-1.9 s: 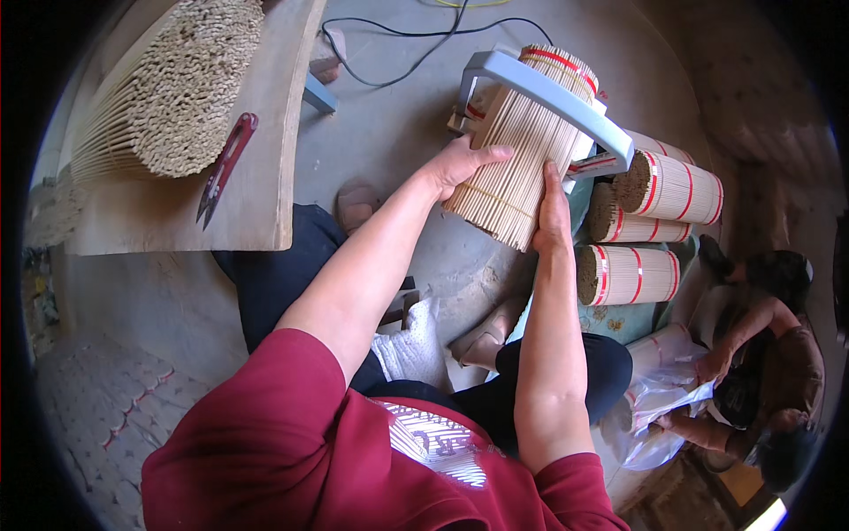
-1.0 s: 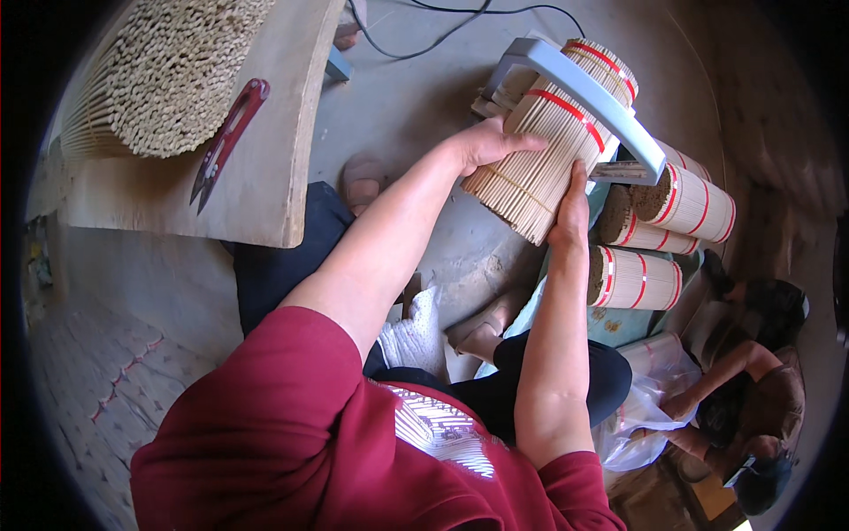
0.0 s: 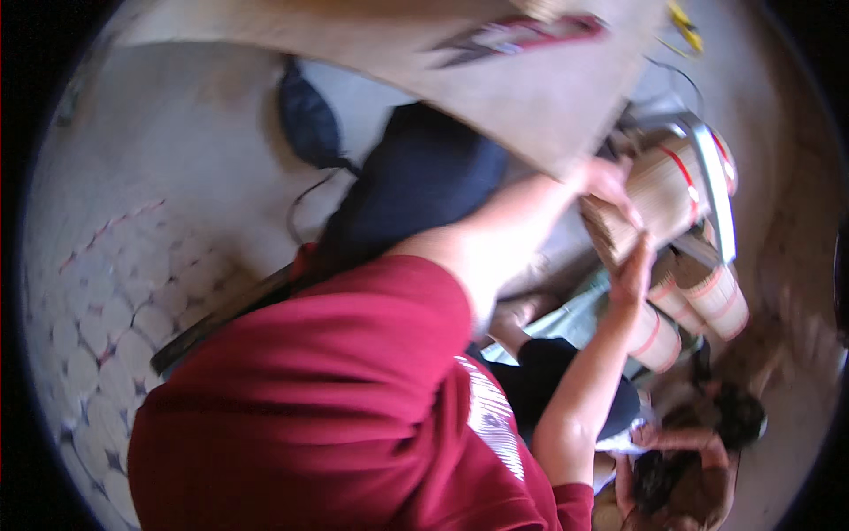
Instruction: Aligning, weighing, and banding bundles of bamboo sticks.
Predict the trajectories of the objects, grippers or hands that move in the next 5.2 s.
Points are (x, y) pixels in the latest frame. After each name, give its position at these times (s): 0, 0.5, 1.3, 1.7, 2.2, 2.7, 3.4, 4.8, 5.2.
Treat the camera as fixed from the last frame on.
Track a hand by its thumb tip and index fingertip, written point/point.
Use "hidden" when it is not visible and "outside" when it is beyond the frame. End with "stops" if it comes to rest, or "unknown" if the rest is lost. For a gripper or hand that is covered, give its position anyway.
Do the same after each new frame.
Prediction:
bamboo stick bundle with red bands: (657, 196) (661, 200) (638, 223) (595, 278) (609, 408) (700, 471) (627, 367) (641, 213) (636, 203)
left hand: (630, 228)/(622, 178) (668, 204)/(653, 172) (658, 226)/(652, 201) (606, 294)/(599, 245) (553, 465)/(632, 350) (562, 475)/(640, 430) (654, 238)/(694, 303) (680, 191)/(666, 184) (674, 182)/(661, 171)
right hand: (648, 236)/(635, 224) (675, 231)/(654, 216) (667, 255)/(644, 228) (627, 319)/(605, 282) (638, 472)/(658, 403) unknown

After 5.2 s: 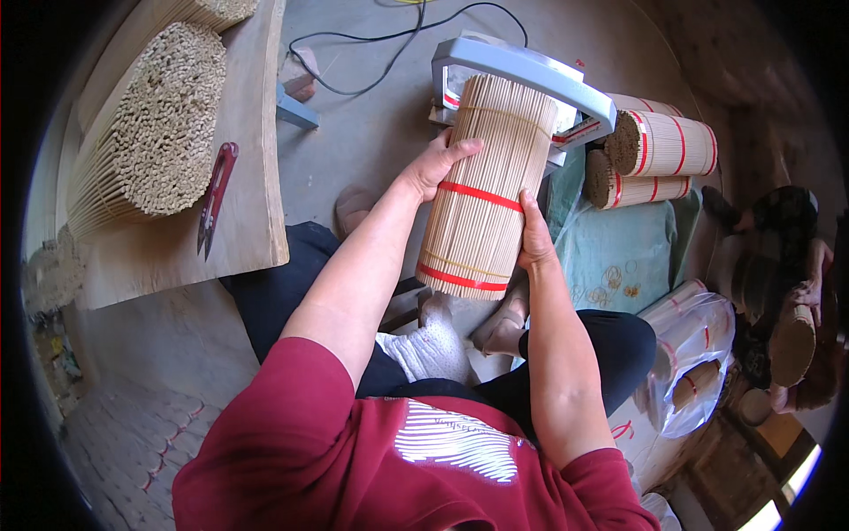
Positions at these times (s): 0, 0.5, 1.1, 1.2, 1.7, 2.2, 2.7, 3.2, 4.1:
bamboo stick bundle with red bands: (484, 186) (482, 189) (480, 214) (484, 215) (486, 224) (488, 218) (475, 245) (613, 379) (648, 351)
left hand: (479, 145)/(483, 136) (482, 146)/(481, 136) (480, 170)/(486, 155) (484, 173)/(485, 157) (484, 181)/(489, 163) (490, 173)/(494, 163) (484, 182)/(492, 191) (666, 418)/(650, 280) (660, 347)/(646, 324)
right hand: (527, 189)/(498, 190) (527, 194)/(495, 192) (529, 213)/(496, 210) (530, 213)/(498, 212) (533, 220)/(504, 214) (536, 211)/(506, 206) (532, 232)/(489, 232) (688, 393)/(638, 334) unknown

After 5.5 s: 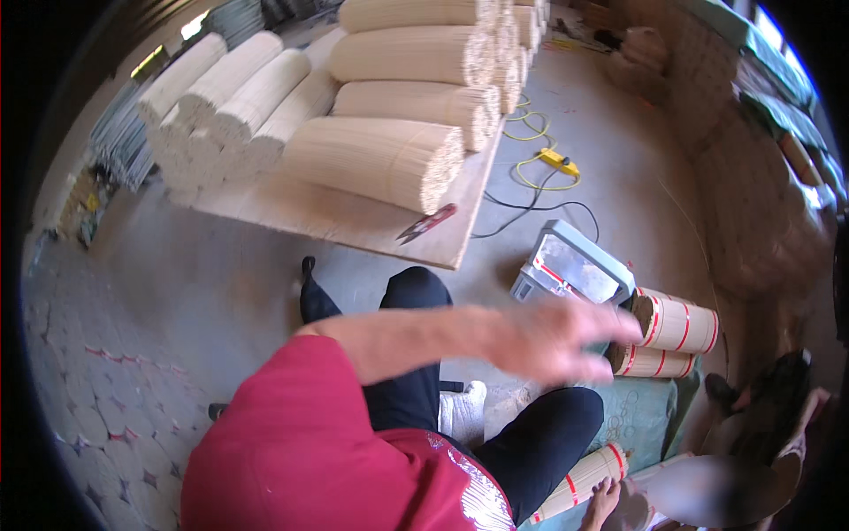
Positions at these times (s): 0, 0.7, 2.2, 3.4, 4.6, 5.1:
bamboo stick bundle with yellow rubber bands: (371, 161) (371, 161) (386, 199) (332, 207) (332, 114) (284, 131)
left hand: (600, 378)/(635, 336) (283, 243)/(293, 244) (295, 161)/(300, 163) (265, 218)/(304, 224) (271, 153)/(254, 112) (174, 87)/(195, 54)
right hand: (609, 479)/(610, 477) (361, 153)/(377, 140) (349, 159)/(372, 150) (267, 169)/(313, 173) (324, 79)/(331, 86) (373, 97)/(374, 108)

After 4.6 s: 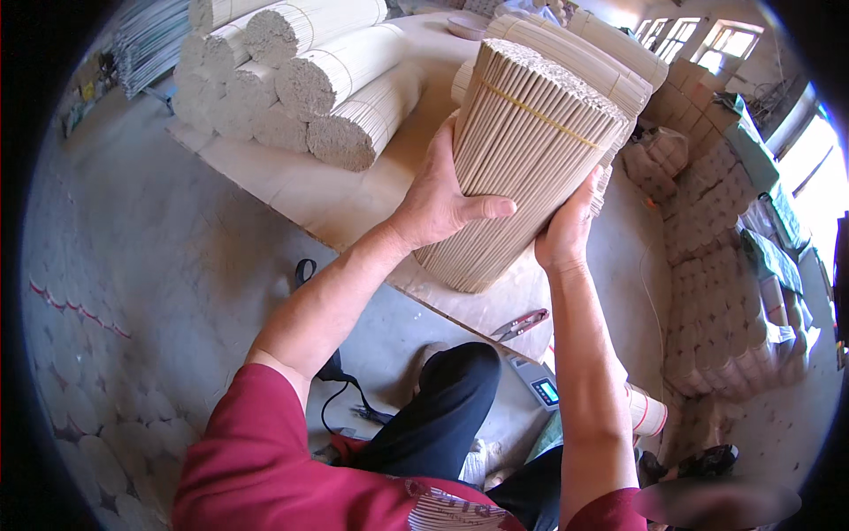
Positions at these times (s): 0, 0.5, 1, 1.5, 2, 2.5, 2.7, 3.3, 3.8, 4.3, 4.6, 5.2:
bamboo stick bundle with yellow rubber bands: (517, 166) (534, 201) (509, 197) (525, 168) (587, 189) (635, 370) (613, 420) (605, 431) (595, 440) (595, 447) (588, 447) (579, 437)
left hand: (517, 213)/(464, 113) (614, 67)/(549, 1) (670, 81)/(632, 67) (473, 73)/(452, 29) (584, 144)/(566, 138) (643, 285)/(626, 308) (597, 353)/(619, 387) (584, 381)/(614, 402) (580, 386)/(605, 401) (587, 391)/(609, 405) (583, 397)/(604, 403) (571, 386)/(588, 408)
right hand: (601, 168)/(561, 153) (611, 209)/(570, 195) (605, 225)/(553, 218) (600, 193)/(552, 180) (653, 198)/(599, 182) (684, 369)/(659, 345) (661, 415)/(640, 396) (660, 415)/(666, 405) (573, 420)/(624, 381) (570, 430)/(614, 390) (566, 442)/(608, 398) (623, 442)/(640, 425)

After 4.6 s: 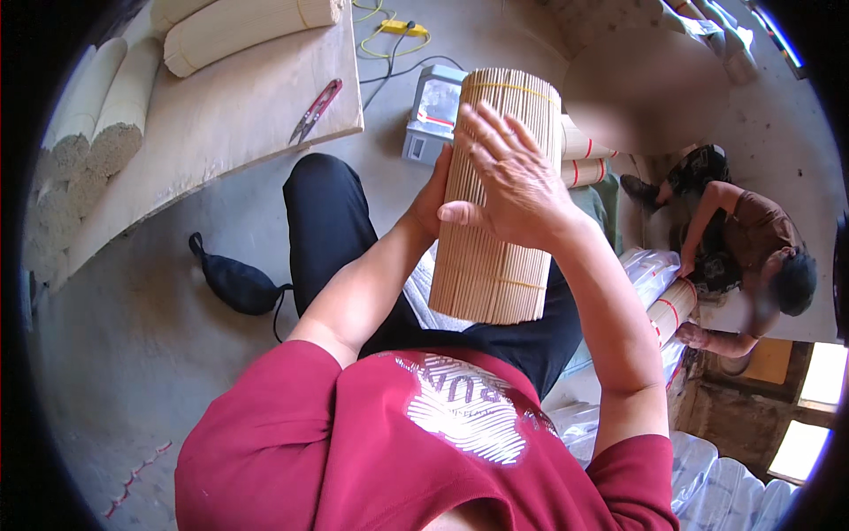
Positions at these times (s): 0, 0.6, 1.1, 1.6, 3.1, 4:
bamboo stick bundle with yellow rubber bands: (496, 199) (485, 191) (494, 182) (489, 160) (472, 136) (462, 147)
left hand: (441, 138)/(491, 133) (431, 137)/(479, 152) (465, 121)/(496, 150) (486, 125)/(474, 127) (469, 106)/(463, 116) (455, 127)/(453, 148)
right hand: (440, 211)/(469, 115) (550, 168)/(567, 138) (557, 170)/(508, 170) (528, 148)/(499, 152) (498, 126)/(481, 136) (481, 155)/(466, 167)

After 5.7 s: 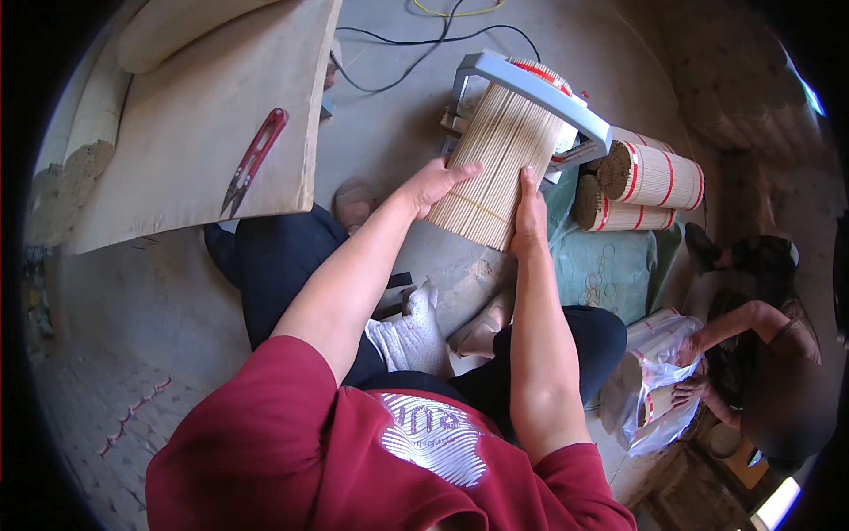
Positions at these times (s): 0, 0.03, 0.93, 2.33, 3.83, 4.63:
bamboo stick bundle with yellow rubber bands: (501, 157) (505, 154) (515, 136) (512, 147) (477, 221) (600, 369)
left hand: (480, 169)/(480, 173) (482, 162)/(483, 168) (503, 137)/(494, 136) (502, 155)/(498, 153) (458, 235)/(468, 231) (409, 483)/(513, 359)
right hand: (528, 172)/(512, 181) (530, 166)/(513, 175) (540, 146)/(528, 156) (516, 162)/(526, 163) (496, 240)/(493, 235) (684, 419)/(662, 361)

